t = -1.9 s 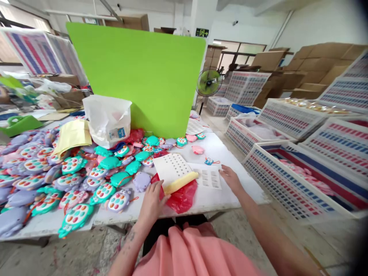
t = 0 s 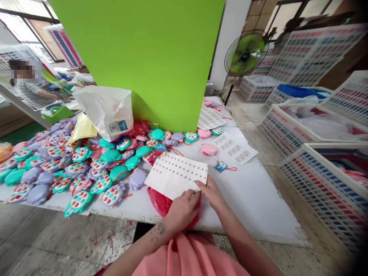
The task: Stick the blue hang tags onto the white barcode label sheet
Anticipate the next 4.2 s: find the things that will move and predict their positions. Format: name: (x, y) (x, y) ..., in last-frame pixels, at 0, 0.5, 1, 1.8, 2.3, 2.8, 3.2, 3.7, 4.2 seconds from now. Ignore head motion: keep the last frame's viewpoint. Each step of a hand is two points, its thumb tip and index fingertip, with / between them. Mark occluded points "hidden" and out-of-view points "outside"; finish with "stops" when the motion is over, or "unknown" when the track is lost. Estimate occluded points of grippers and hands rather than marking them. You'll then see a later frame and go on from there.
stack of white QR sticker sheets: (177, 176) (184, 188) (183, 191) (160, 188) (126, 193) (126, 201) (126, 215) (124, 238) (125, 231)
red plastic bag: (164, 205) (164, 205) (164, 205) (190, 209) (181, 191) (183, 191) (185, 193) (185, 191) (186, 190)
left hand: (198, 207)/(202, 192) (160, 177)/(148, 163) (160, 170)/(161, 170) (139, 177)/(140, 172) (102, 187)/(101, 182) (99, 198)/(92, 202) (94, 215)/(97, 209) (94, 223)/(98, 216) (100, 224)/(103, 217)
right hand: (196, 180)/(196, 173) (202, 183)/(198, 176) (204, 185)/(200, 180) (197, 206)/(195, 180) (201, 194)/(195, 186) (203, 185)/(201, 188) (207, 179)/(206, 187) (200, 191)/(203, 172) (202, 180)/(202, 186)

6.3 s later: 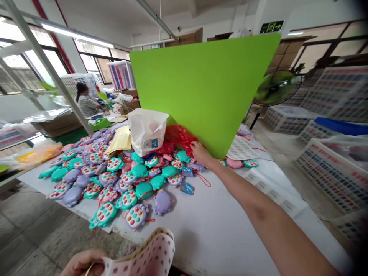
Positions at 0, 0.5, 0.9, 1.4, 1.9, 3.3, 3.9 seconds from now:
stack of white QR sticker sheets: hidden hidden hidden (147, 252) (178, 248) (206, 266) (199, 265)
red plastic bag: (182, 139) (170, 144) (172, 145) (175, 147) stops
right hand: (194, 150)/(189, 146) (177, 148)/(178, 149) (170, 150)/(173, 152) (180, 204)/(167, 189) (206, 218)/(205, 217) (227, 237)/(227, 231) (219, 244)/(211, 228)

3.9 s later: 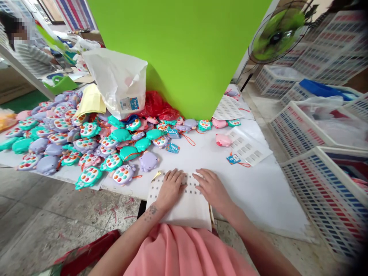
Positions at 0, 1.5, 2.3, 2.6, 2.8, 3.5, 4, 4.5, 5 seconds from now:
small stack of blue hang tags: (173, 148) (173, 148) (173, 148) (173, 148) (173, 148) (176, 154) (185, 162) stops
left hand: (184, 185)/(186, 174) (184, 179)/(184, 176) (183, 174)/(182, 175) (184, 175)/(184, 177) (187, 177)/(186, 178) (186, 177)/(186, 178) (187, 177)/(186, 178) (192, 175)/(192, 178) (192, 175)/(192, 178)
right hand: (198, 186)/(192, 176) (205, 186)/(202, 170) (205, 185)/(198, 174) (213, 192)/(206, 181) (208, 179)/(202, 173) (177, 158)/(177, 151) (210, 199)/(201, 185) (204, 184)/(199, 179) (221, 188)/(212, 185)

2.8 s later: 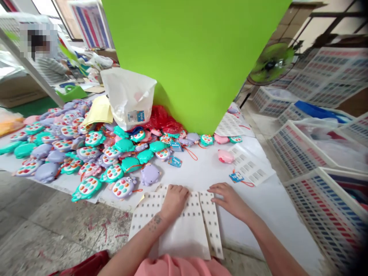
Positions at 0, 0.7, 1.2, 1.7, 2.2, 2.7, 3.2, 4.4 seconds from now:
small stack of blue hang tags: (175, 162) (177, 166) (187, 176) stops
right hand: (211, 196)/(205, 189) (178, 170)/(179, 164) (213, 219)/(204, 202) (207, 201)/(202, 195) (225, 207)/(215, 203) (219, 204)/(212, 199) (202, 192)/(200, 189) (205, 195)/(196, 189)

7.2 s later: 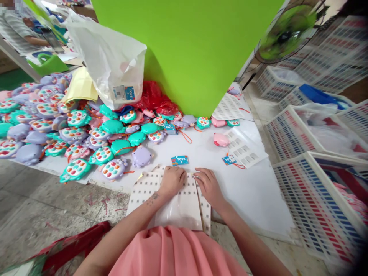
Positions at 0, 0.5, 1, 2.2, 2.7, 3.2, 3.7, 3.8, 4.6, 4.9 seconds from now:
right hand: (198, 178)/(193, 174) (198, 178)/(193, 172) (199, 180)/(193, 175) (200, 182)/(192, 175) (200, 183)/(193, 178) (199, 168)/(197, 168) (188, 157)/(186, 157) stops

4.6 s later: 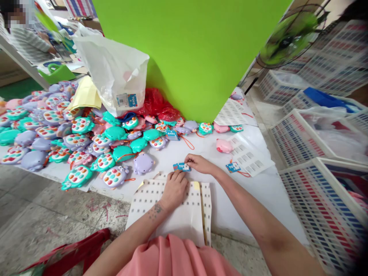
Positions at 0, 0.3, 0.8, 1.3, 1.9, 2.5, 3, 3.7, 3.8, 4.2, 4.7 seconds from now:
single blue TOYS hang tag: (182, 166) (182, 166) (182, 166) (182, 166) (182, 167) (182, 167) (185, 170) (206, 167) stops
right hand: (189, 164)/(186, 164) (189, 163)/(185, 164) (189, 163)/(185, 164) (188, 165)/(185, 160) (186, 164)/(185, 162) (188, 172)/(185, 166) (190, 172)/(188, 171) (211, 176)/(203, 168) (201, 181)/(195, 175) (199, 187)/(190, 180) (198, 180)/(194, 181)

